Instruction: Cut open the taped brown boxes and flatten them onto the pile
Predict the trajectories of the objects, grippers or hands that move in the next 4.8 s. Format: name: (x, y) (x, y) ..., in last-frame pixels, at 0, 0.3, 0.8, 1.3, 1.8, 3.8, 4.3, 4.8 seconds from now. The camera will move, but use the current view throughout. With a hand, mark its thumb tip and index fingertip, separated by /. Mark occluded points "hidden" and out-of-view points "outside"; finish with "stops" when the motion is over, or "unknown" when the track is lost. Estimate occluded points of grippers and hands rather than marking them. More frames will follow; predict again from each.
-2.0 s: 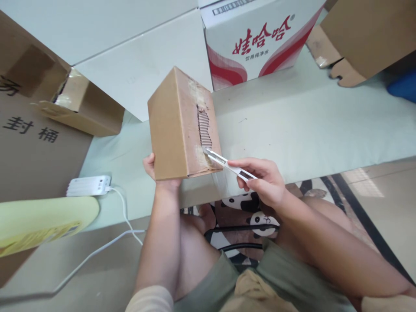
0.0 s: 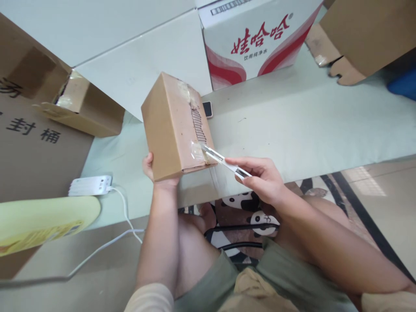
small brown cardboard box with torn tape strip: (177, 127) (178, 126) (163, 126) (171, 122) (174, 122) (172, 125) (177, 124) (159, 126)
white utility knife: (228, 164) (229, 164) (228, 170) (223, 171) (227, 172) (227, 171) (224, 173) (242, 157)
left hand: (147, 151)/(159, 144) (149, 150)/(161, 144) (136, 148)/(150, 140) (143, 149)/(158, 143) (143, 151)/(156, 148) (145, 149)/(159, 142) (150, 148)/(164, 144) (137, 142)/(155, 133)
right hand: (241, 182)/(220, 166) (242, 182)/(223, 165) (252, 186)/(230, 173) (247, 188)/(227, 175) (249, 188)/(227, 175) (247, 188)/(220, 177) (243, 191)/(217, 179) (259, 175)/(241, 156)

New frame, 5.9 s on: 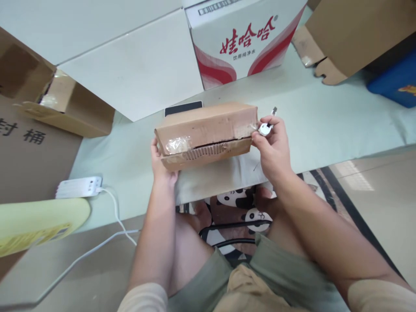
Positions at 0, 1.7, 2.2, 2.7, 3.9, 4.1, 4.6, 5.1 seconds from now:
small brown cardboard box with torn tape strip: (207, 135) (191, 154) (199, 151) (188, 147) (197, 147) (195, 148) (146, 128) (297, 67)
white utility knife: (266, 127) (257, 114) (257, 114) (257, 114) (257, 114) (257, 114) (257, 114) hidden
right hand: (249, 133)/(258, 124) (236, 150)/(231, 141) (234, 152)/(236, 128) (232, 143)/(249, 133) (229, 154)/(230, 142) (227, 157)/(229, 137) (227, 154)/(229, 149) (311, 130)/(321, 138)

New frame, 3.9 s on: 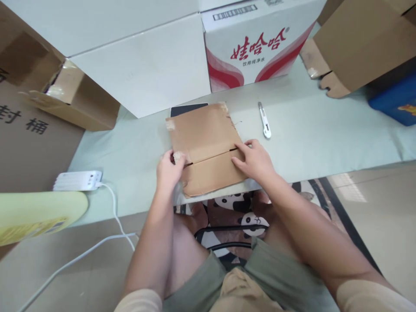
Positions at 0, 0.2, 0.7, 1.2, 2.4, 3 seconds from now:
small brown cardboard box with torn tape strip: (207, 149) (207, 149) (186, 121) (317, 78) (366, 48) (366, 48)
brown cardboard box with shiny tape: (79, 98) (79, 98) (79, 98) (79, 98) (79, 98) (93, 109)
left hand: (184, 155)/(176, 152) (187, 156)/(174, 148) (175, 149)/(164, 145) (186, 147)/(177, 150) (145, 151)/(140, 154) (124, 148)/(129, 146)
right hand: (233, 157)/(234, 145) (230, 160)/(234, 141) (233, 158)/(234, 153) (318, 140)/(326, 149) (148, 133)/(147, 126) (76, 133)/(64, 130)

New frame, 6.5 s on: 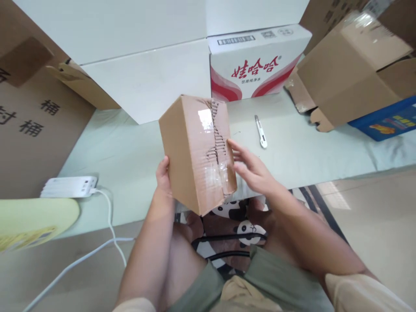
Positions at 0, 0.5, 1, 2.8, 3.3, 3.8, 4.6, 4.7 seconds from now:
white utility knife: (261, 132) (247, 141) (228, 155) (240, 143) stops
brown cardboard box with shiny tape: (198, 153) (184, 145) (173, 137) (219, 149) (209, 146) (198, 144) (207, 142) (212, 139)
right hand: (233, 162)/(226, 138) (250, 147)/(249, 147) (235, 163)/(225, 160) (242, 156)/(240, 138) (234, 160)/(229, 149) (229, 171)/(222, 159) (231, 170)/(241, 134) (234, 161)/(252, 130)

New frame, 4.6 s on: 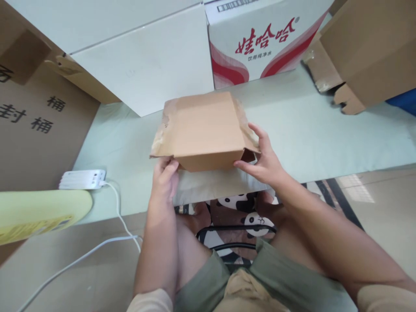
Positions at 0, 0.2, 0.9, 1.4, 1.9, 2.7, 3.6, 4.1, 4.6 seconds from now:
brown cardboard box with shiny tape: (204, 132) (210, 128) (204, 168) (190, 139) (263, 71) (376, 39) stops
open brown cardboard box with tabbed flaps: (88, 81) (88, 81) (88, 81) (88, 81) (88, 81) (88, 81) (88, 81) (88, 81) (87, 114)
right hand: (232, 163)/(244, 122) (236, 153)/(258, 116) (259, 140)/(248, 141) (253, 136)/(256, 125) (309, 127)/(319, 142) (329, 68)/(323, 63) (194, 123)/(193, 109) (107, 146)/(92, 138) (71, 153)/(62, 148)

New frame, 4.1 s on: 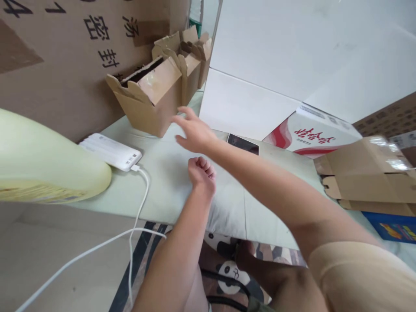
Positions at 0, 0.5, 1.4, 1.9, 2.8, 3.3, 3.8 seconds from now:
open brown cardboard box with tabbed flaps: (150, 97) (150, 92) (256, 204) (268, 202) (267, 199) (269, 191) (270, 187)
left hand: (200, 156)/(200, 166) (174, 150)/(183, 158) (210, 147)/(200, 135) (229, 159)/(213, 143) (224, 158)/(209, 147) (219, 162)/(209, 148) (237, 161)/(215, 146)
right hand: (180, 136)/(169, 122) (148, 125)/(139, 114) (299, 237)/(306, 246) (292, 240)/(296, 229) (288, 230)/(298, 218) (288, 218)/(297, 205) (282, 210)/(304, 194)

